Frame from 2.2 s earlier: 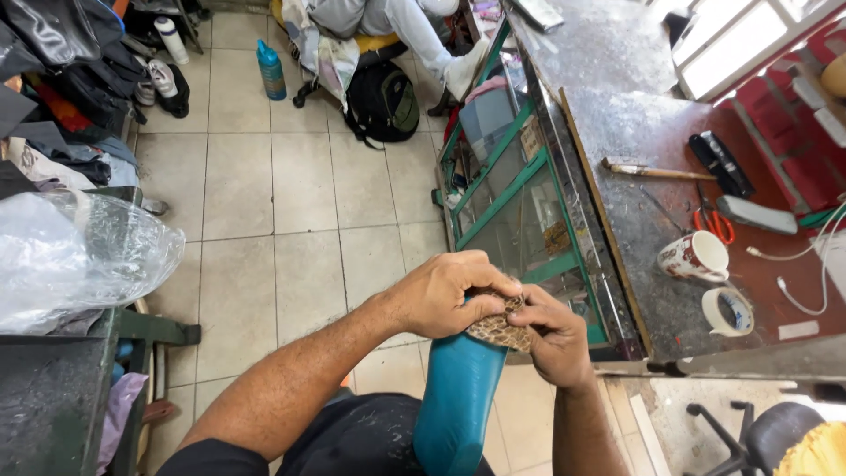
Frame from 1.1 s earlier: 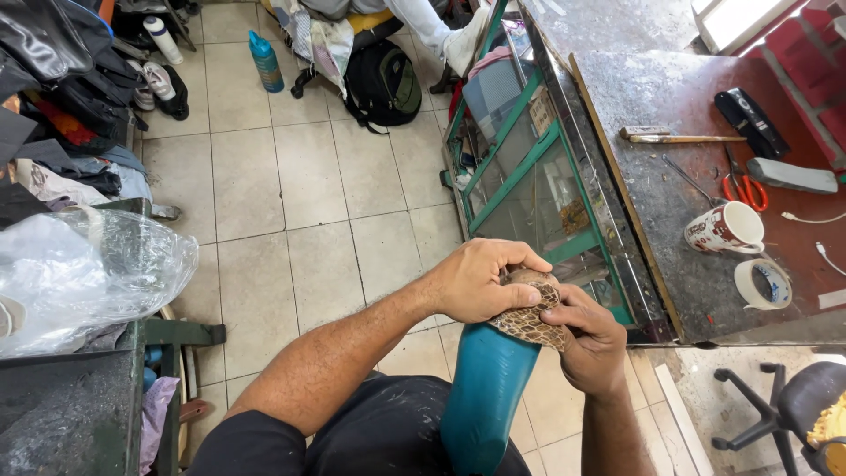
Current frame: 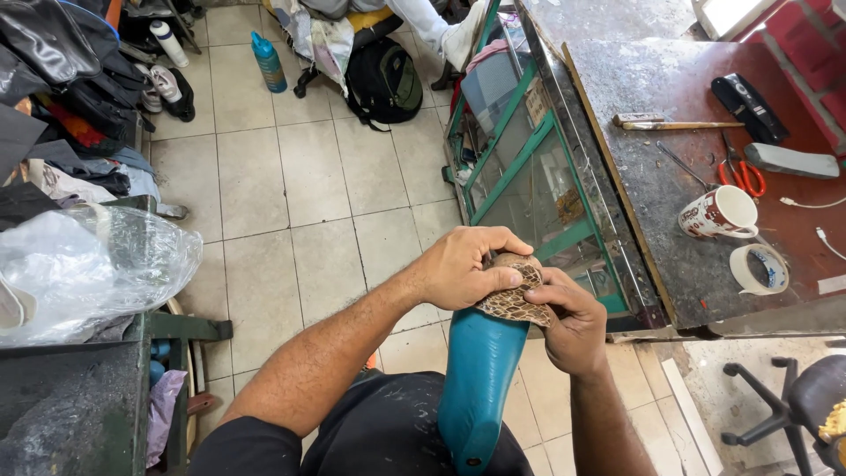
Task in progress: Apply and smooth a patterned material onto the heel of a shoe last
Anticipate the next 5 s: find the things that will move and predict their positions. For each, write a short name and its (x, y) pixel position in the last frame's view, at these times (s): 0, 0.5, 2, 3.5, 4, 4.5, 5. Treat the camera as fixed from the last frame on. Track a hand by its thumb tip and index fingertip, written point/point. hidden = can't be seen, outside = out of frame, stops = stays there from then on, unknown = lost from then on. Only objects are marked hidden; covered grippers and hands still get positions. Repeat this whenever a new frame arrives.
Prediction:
teal shoe last: (481, 362) (477, 367) (477, 372) (476, 356) (476, 350) (464, 350) (462, 350)
left hand: (521, 274)/(534, 248) (514, 279)/(525, 254) (514, 282)/(525, 258) (514, 268)/(523, 242) (514, 266)/(525, 240) (505, 275)/(521, 255) (514, 282)/(532, 266)
right hand: (531, 306)/(528, 296) (525, 309)/(521, 299) (526, 313)/(522, 304) (525, 299)/(521, 290) (523, 296)/(520, 285) (512, 310)/(512, 296) (515, 319)/(519, 304)

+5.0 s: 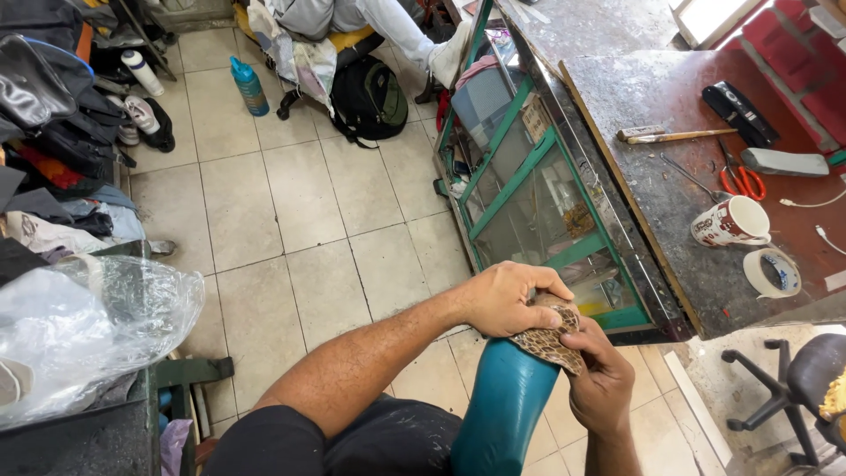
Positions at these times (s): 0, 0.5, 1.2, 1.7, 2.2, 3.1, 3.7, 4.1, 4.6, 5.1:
teal shoe last: (510, 391) (572, 421) (593, 430) (500, 364) (419, 303) (395, 112) (357, 66) (344, 57) (341, 53) (339, 50)
brown snakeskin-patterned material: (549, 337) (620, 368) (627, 367) (525, 304) (437, 242) (398, 68) (362, 23) (351, 14) (348, 10) (345, 8)
left hand: (559, 319)/(571, 299) (632, 351)/(641, 328) (635, 345)/(637, 320) (528, 281)/(535, 258) (437, 226)/(450, 207) (398, 52)/(400, 41) (363, 8)/outside outside outside outside
right hand: (560, 355)/(563, 339) (621, 385)/(630, 369) (629, 375)/(631, 365) (536, 315)/(527, 302) (447, 255)/(440, 244) (405, 72)/(400, 70) (367, 23)/(365, 23) (357, 17)/(355, 16) (354, 16)/(353, 15) (352, 13)/(350, 10)

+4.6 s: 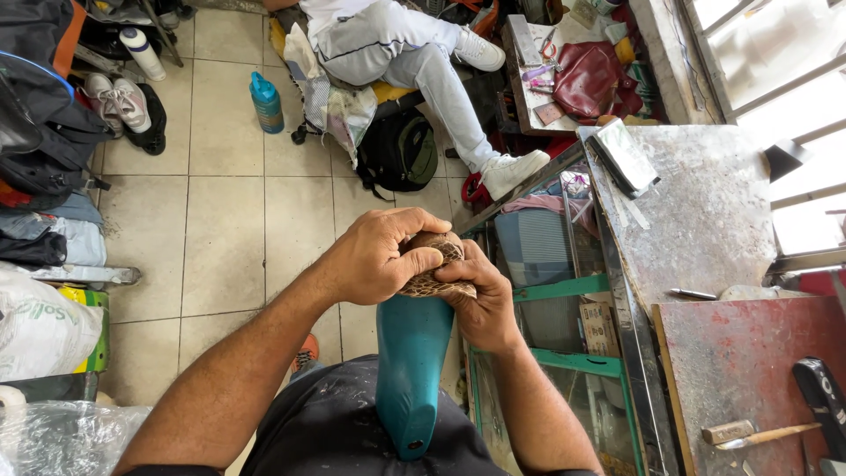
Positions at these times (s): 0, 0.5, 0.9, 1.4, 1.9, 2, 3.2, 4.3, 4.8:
teal shoe last: (412, 346) (411, 346) (410, 347) (406, 352) (406, 356) (406, 356) (400, 367) stops
brown snakeskin-patterned material: (434, 276) (430, 276) (430, 276) (427, 280) (427, 286) (427, 287) (419, 295) stops
left hand: (439, 249)/(448, 230) (435, 249)/(447, 228) (435, 248)/(444, 229) (432, 254)/(439, 233) (431, 255)/(442, 233) (432, 256)/(441, 233) (424, 270)/(429, 245) (417, 268)/(424, 241) (417, 271)/(424, 244)
right hand: (440, 285)/(437, 276) (438, 286)/(436, 276) (437, 283)/(435, 275) (433, 289)/(431, 280) (434, 297)/(429, 282) (436, 299)/(429, 283) (431, 310)/(419, 295) stops

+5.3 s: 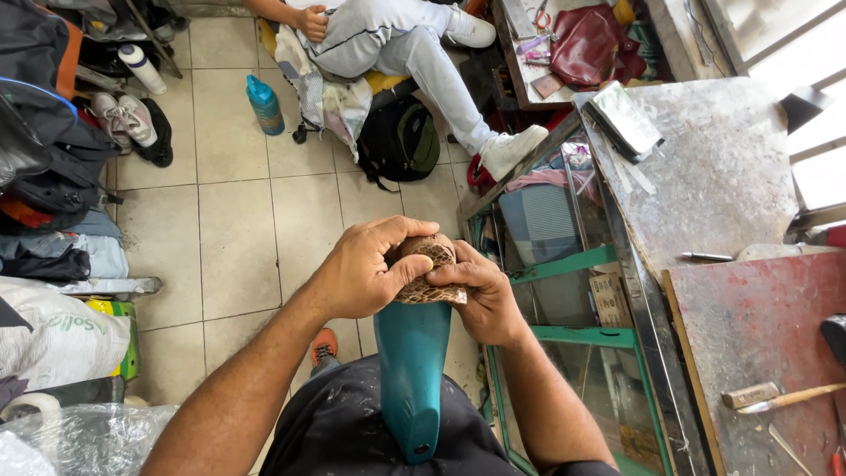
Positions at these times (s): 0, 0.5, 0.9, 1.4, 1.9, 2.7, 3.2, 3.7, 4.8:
teal shoe last: (412, 350) (451, 353) (465, 376) (453, 440) outside outside outside outside outside
brown snakeskin-patterned material: (427, 279) (466, 280) (471, 305) (461, 363) outside outside outside outside outside
left hand: (428, 256)/(435, 228) (468, 261)/(472, 233) (469, 286)/(471, 256) (458, 344)/(460, 316) outside outside outside outside outside
right hand: (440, 294)/(428, 280) (475, 292)/(468, 282) (480, 318)/(473, 308) (468, 381)/(462, 371) outside outside outside outside outside

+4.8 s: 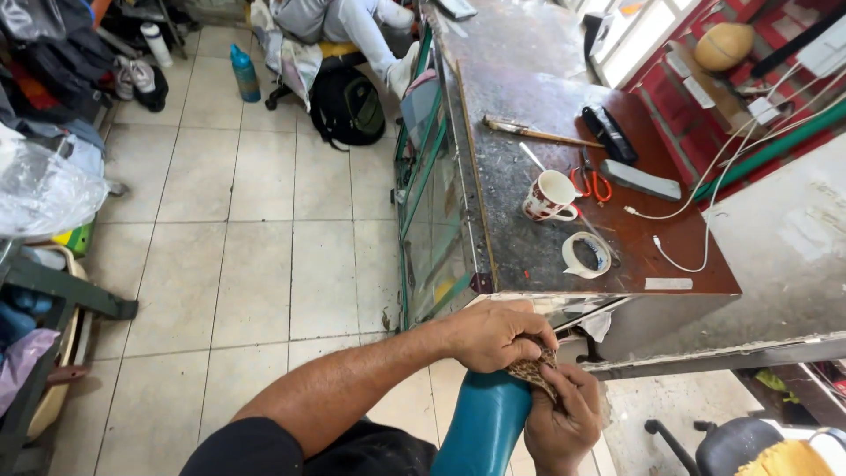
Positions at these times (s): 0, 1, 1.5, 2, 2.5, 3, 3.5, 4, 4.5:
teal shoe last: (488, 413) (456, 417) (450, 419) (486, 464) outside outside outside outside outside
brown snakeskin-patterned material: (533, 366) (509, 375) (504, 379) (549, 423) outside outside outside outside outside
left hand: (537, 351)/(554, 350) (513, 356)/(536, 356) (515, 361)/(538, 358) (573, 409)/(591, 382) outside/(667, 448) outside/(723, 458) outside outside outside
right hand: (539, 376)/(546, 370) (520, 385)/(523, 386) (512, 433)/(524, 389) (563, 431)/(594, 406) outside/(661, 475) outside outside outside outside

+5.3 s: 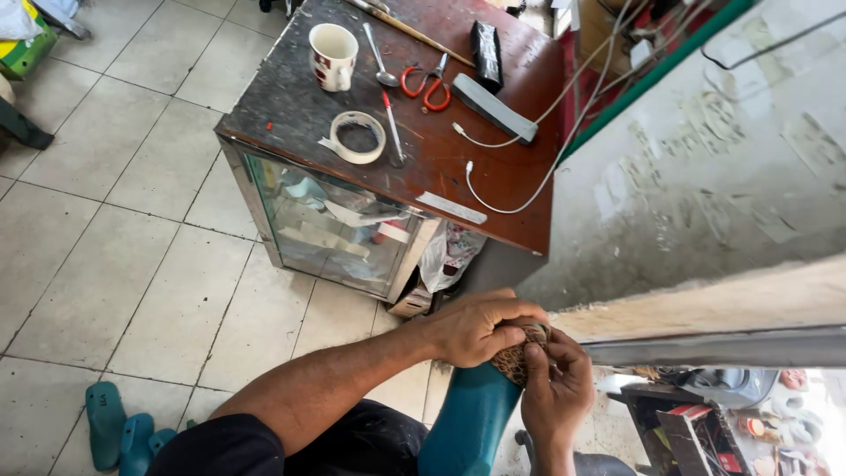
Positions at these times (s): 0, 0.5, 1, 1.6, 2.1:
teal shoe last: (476, 407) (359, 354) (134, 293) outside outside
brown snakeskin-patterned material: (518, 354) (376, 288) (113, 233) outside outside
left hand: (521, 333)/(543, 319) (369, 267)/(389, 247) (89, 213)/(107, 190) outside outside
right hand: (535, 348)/(546, 350) (395, 277)/(404, 283) (118, 209)/(143, 213) outside outside

